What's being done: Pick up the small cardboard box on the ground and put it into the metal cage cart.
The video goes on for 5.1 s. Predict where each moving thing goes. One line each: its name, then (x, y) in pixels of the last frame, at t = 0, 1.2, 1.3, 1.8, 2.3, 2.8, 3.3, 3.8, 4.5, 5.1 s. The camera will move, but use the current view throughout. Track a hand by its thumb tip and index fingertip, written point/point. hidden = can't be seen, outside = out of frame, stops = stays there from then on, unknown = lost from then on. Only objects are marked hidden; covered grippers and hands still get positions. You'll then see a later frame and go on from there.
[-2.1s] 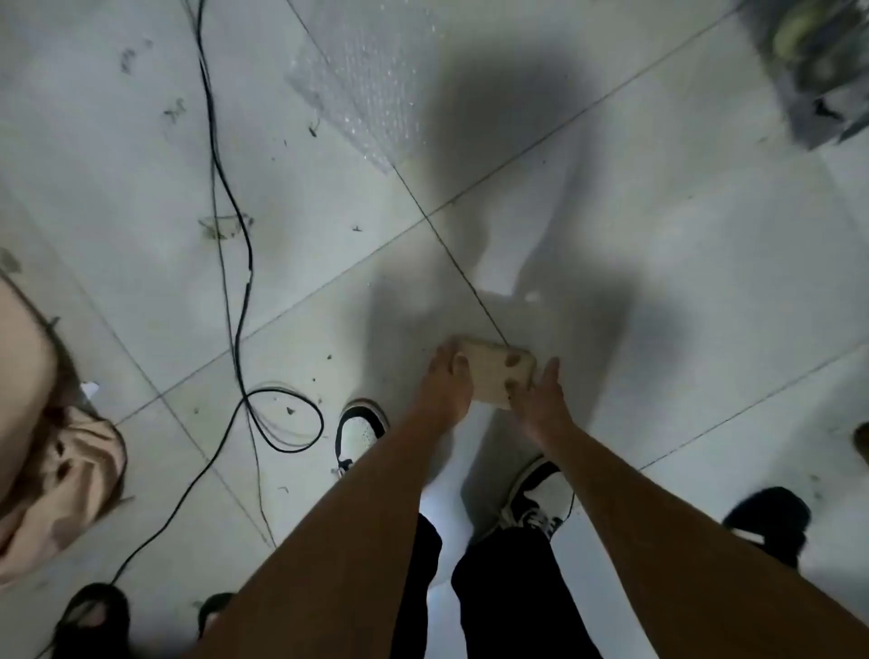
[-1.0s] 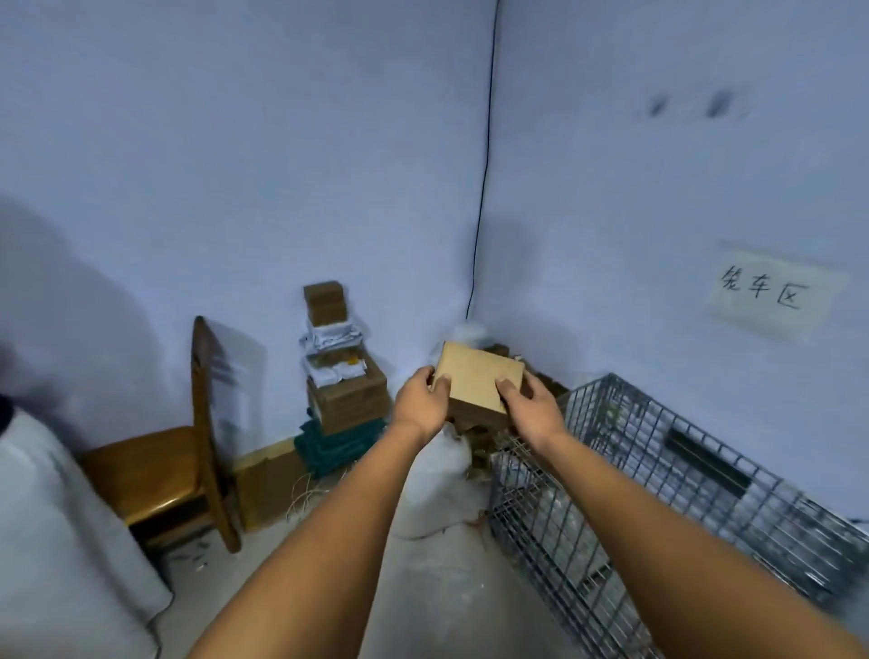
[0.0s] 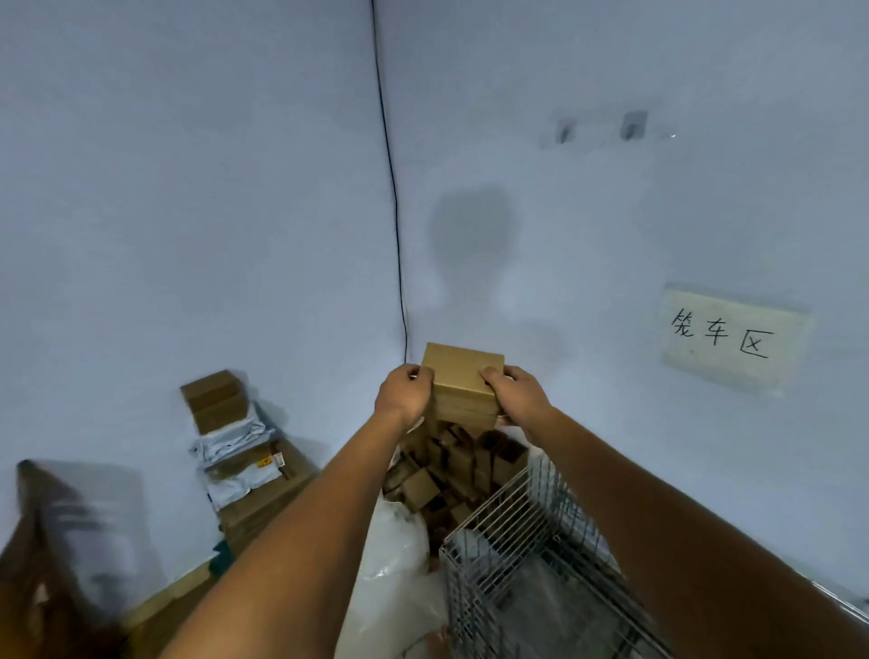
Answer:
small brown cardboard box: (462, 383) (593, 495) (588, 506) (576, 536) (570, 530) (567, 516) stops
left hand: (428, 368)/(431, 376) (575, 485)/(577, 489) (570, 495)/(571, 500) (566, 542)/(562, 532) (563, 551)/(561, 533) (581, 532)/(578, 528) (598, 322)/(595, 321) (445, 263)/(436, 259) (141, 395)/(126, 402) (185, 380)/(176, 392)
right hand: (484, 366)/(489, 370) (603, 502)/(617, 506) (598, 514)/(609, 517) (579, 548)/(589, 549) (576, 545)/(580, 546) (586, 525)/(579, 533) (619, 324)/(624, 329) (490, 255)/(501, 258) (213, 364)/(226, 365) (231, 372)/(240, 373)

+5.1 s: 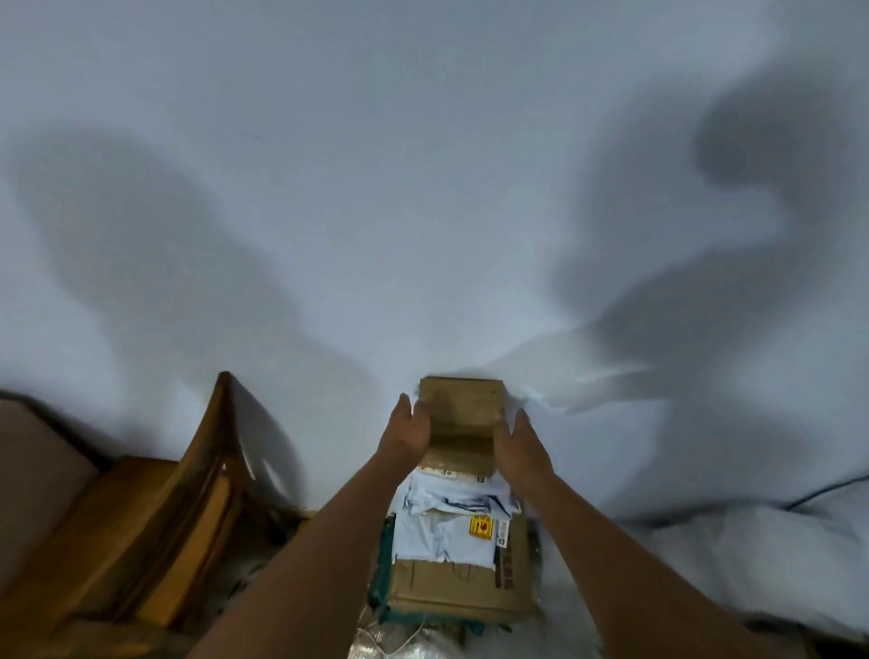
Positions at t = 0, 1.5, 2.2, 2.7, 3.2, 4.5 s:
small brown cardboard box: (462, 406) hidden outside outside outside outside

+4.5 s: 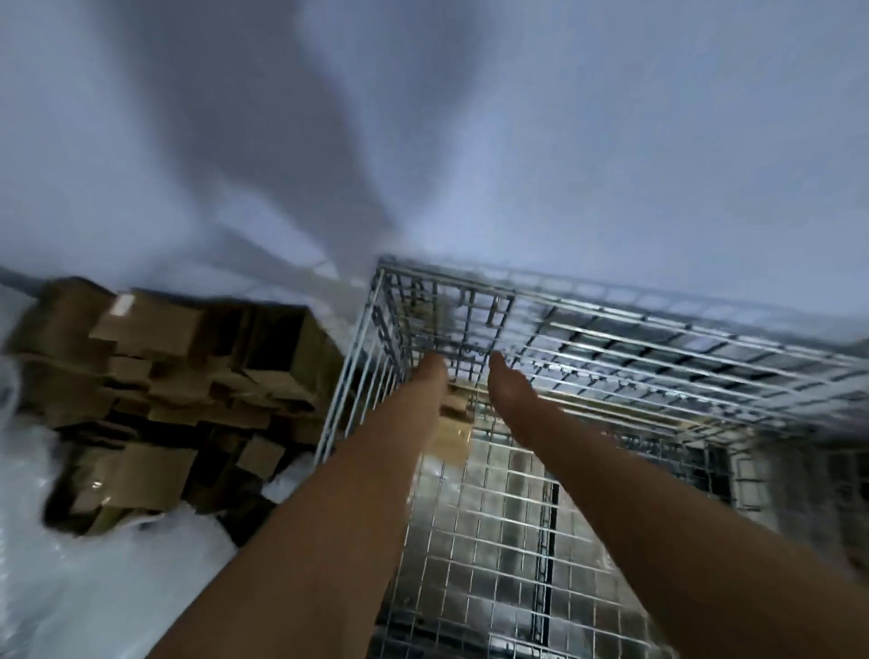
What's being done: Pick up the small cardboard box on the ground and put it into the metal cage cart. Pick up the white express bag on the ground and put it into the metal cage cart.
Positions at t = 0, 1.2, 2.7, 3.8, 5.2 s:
small brown cardboard box: (456, 401) (456, 401) (456, 401) (456, 401) (431, 410)
small brown cardboard box: hidden hidden hidden (439, 460) (417, 482)

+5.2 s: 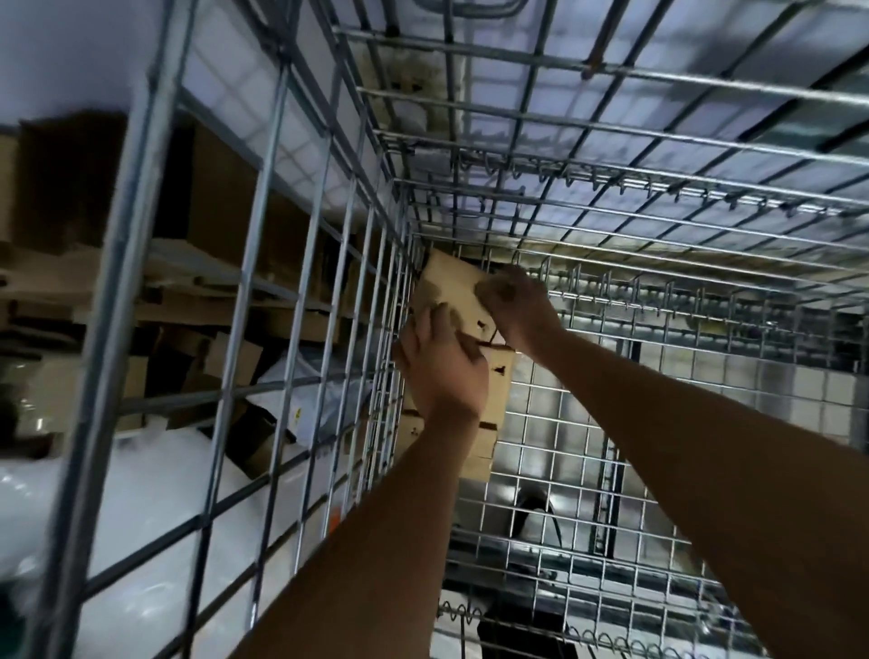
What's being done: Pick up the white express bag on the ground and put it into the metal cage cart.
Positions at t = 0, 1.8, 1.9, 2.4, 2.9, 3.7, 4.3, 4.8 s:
small brown cardboard box: (456, 294) (442, 376) stops
small brown cardboard box: (472, 454) (439, 492) (437, 496) (447, 446) (441, 446) (465, 450) stops
left hand: (462, 340)/(447, 309) (434, 496)/(393, 470) (434, 503)/(401, 481) (442, 465)/(435, 424) (441, 482)/(410, 460) (435, 472)/(409, 447) unknown
right hand: (481, 285)/(499, 269) (473, 493)/(479, 495) (458, 492)/(459, 502) (473, 447)/(470, 453) (475, 455)/(482, 438) (496, 440)/(498, 442) unknown

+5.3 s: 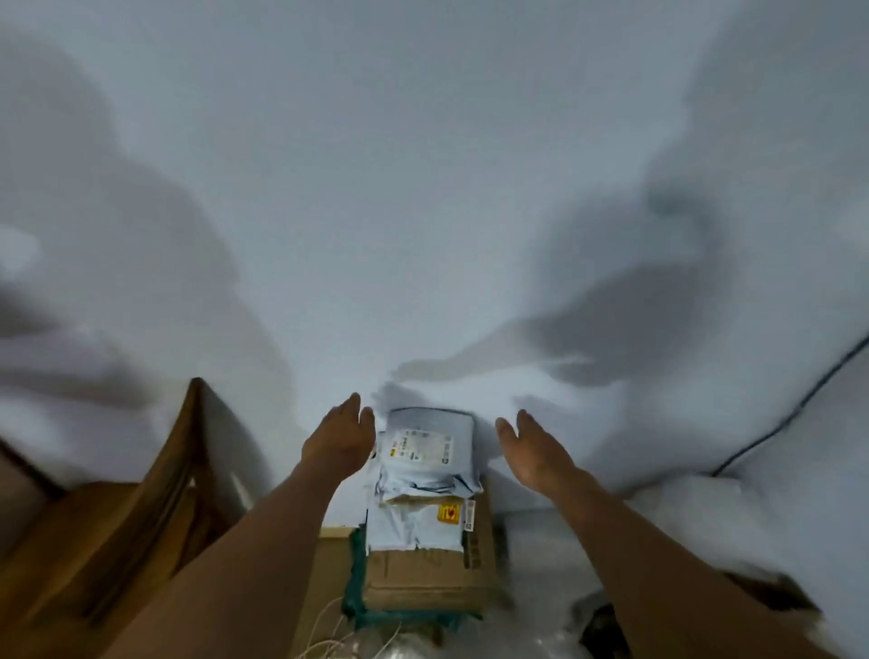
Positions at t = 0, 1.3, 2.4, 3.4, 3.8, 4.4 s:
white express bag with white label: (428, 447) outside outside outside stops
left hand: (366, 410)/(354, 396) outside outside outside outside (528, 492)/(511, 481)
right hand: (501, 419)/(520, 416) outside outside outside unknown

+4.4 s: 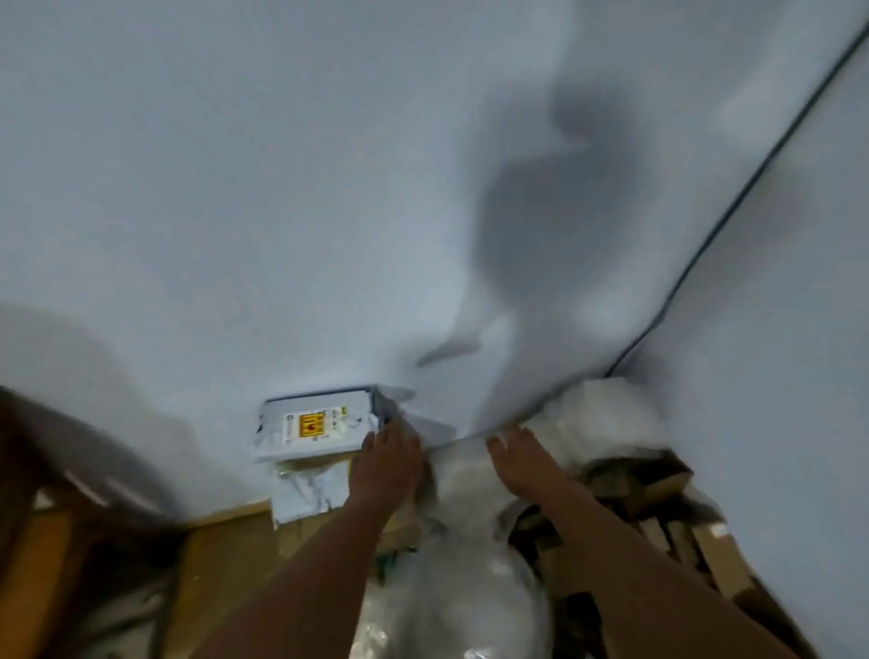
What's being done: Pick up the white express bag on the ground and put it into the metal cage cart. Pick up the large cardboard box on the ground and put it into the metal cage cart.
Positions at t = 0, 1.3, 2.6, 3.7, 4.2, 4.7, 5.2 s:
white express bag with yellow sticker: (318, 424) (621, 481) outside outside outside hidden hidden
left hand: (411, 436)/(399, 427) (551, 449)/(539, 455) outside outside outside outside outside
right hand: (493, 438)/(505, 427) (658, 502)/(670, 502) outside outside outside outside unknown

